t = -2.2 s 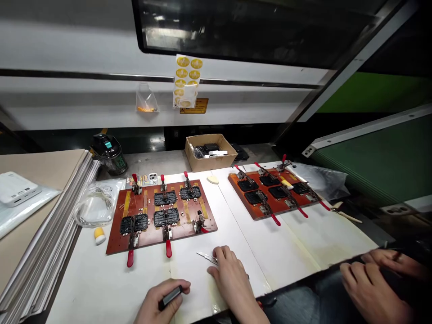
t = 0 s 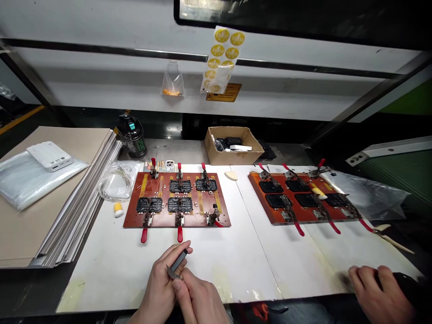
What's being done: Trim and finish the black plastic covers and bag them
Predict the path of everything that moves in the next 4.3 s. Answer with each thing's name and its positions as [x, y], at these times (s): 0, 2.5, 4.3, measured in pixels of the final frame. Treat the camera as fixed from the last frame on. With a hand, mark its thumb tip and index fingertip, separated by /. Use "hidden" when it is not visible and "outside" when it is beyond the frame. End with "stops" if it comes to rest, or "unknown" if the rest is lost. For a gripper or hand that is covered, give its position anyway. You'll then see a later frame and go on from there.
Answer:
metal utility knife: [175, 279] [200, 250] [212, 269]
right hand: [176, 277]/[174, 288] [259, 259]/[240, 263] [209, 275]/[207, 267]

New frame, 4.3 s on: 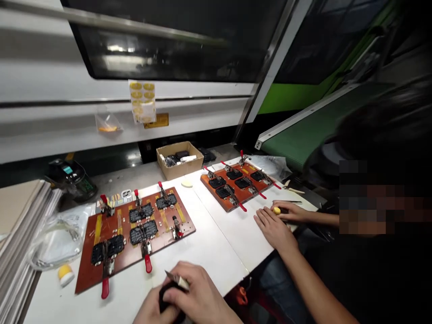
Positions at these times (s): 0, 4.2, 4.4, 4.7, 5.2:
black plastic cover: hidden [150, 300] [156, 298] [162, 296] [161, 297]
metal utility knife: [182, 283] hidden hidden [162, 321] [159, 317]

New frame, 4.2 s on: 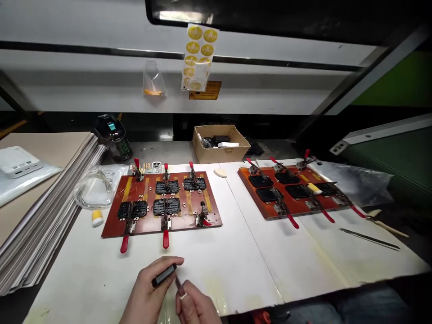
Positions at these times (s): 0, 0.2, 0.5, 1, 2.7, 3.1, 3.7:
black plastic cover: [164, 275] [171, 277] [176, 278] [176, 278] hidden [153, 295] [166, 297]
metal utility knife: hidden hidden [174, 304] [173, 300] hidden [185, 271] [190, 294]
left hand: [174, 269]/[181, 260] [180, 271]/[188, 261] [185, 271]/[194, 263] [184, 277]/[194, 263] unknown

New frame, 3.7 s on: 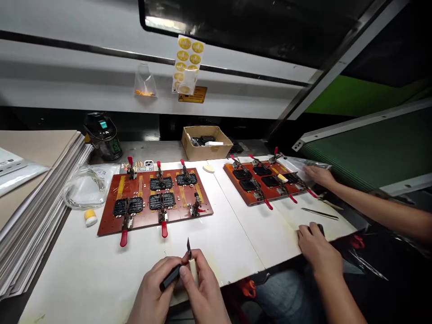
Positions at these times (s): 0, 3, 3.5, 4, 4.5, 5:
black plastic cover: [171, 277] [180, 260] stops
metal utility knife: [193, 268] [213, 244] stops
yellow and white dauber: [90, 217] [91, 213] [141, 236] [211, 269] [190, 265] [188, 267]
left hand: [176, 272]/[186, 260] [97, 210]/[83, 212] unknown
right hand: [184, 264]/[183, 261] [195, 256]/[191, 256] [198, 269]/[192, 269] [222, 263]/[201, 268] [185, 270]/[185, 257] [190, 271]/[188, 259]

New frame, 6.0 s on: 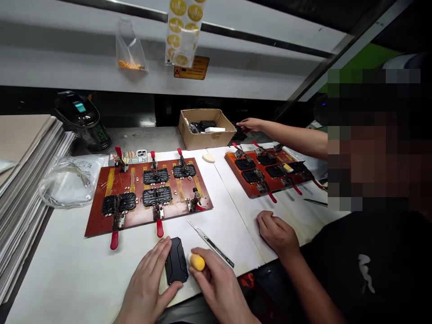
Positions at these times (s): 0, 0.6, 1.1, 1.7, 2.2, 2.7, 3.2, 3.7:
yellow and white dauber: [196, 262] [184, 249] [198, 255] [182, 261] [196, 266] [196, 267] [194, 237] [196, 276]
right hand: [193, 268]/[188, 255] [187, 258]/[182, 251] [194, 262]/[193, 254] [189, 266]/[175, 252] [197, 273]/[186, 260] [198, 275]/[190, 266] [193, 244]/[189, 232] [196, 281]/[193, 280]

